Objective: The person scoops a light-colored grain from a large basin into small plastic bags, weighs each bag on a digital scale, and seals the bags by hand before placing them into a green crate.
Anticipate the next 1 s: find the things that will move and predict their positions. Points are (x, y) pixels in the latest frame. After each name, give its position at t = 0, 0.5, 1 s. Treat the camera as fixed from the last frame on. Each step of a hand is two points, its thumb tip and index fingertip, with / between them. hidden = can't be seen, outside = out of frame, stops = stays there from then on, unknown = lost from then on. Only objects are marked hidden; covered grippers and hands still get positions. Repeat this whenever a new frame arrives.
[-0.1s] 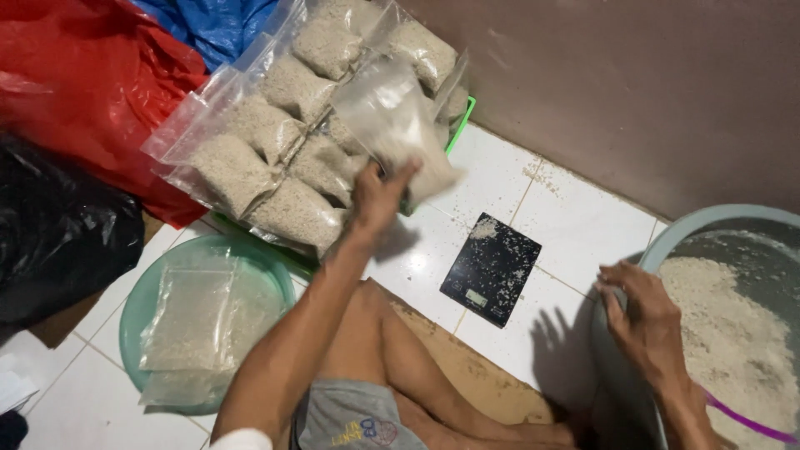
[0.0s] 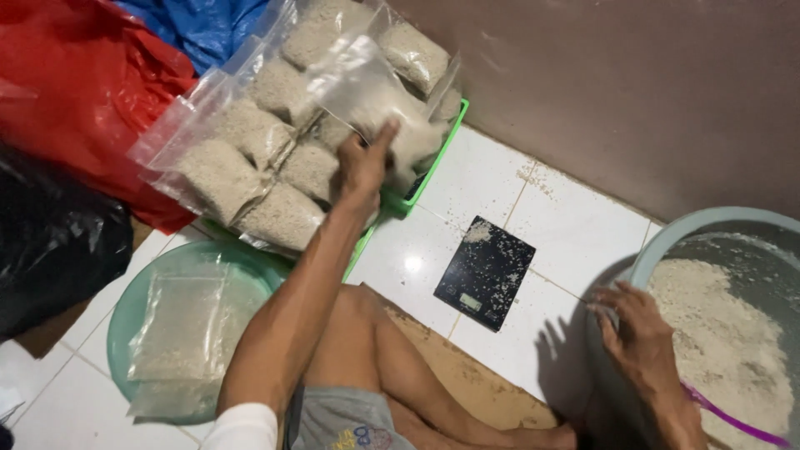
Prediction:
clear plastic bag of grain: (382, 112) (384, 81) (388, 83)
left hand: (396, 117)/(379, 142) (389, 75)/(373, 105) (386, 85)/(389, 114)
right hand: (597, 316)/(597, 296) (582, 325)/(586, 300) (580, 323)/(586, 301)

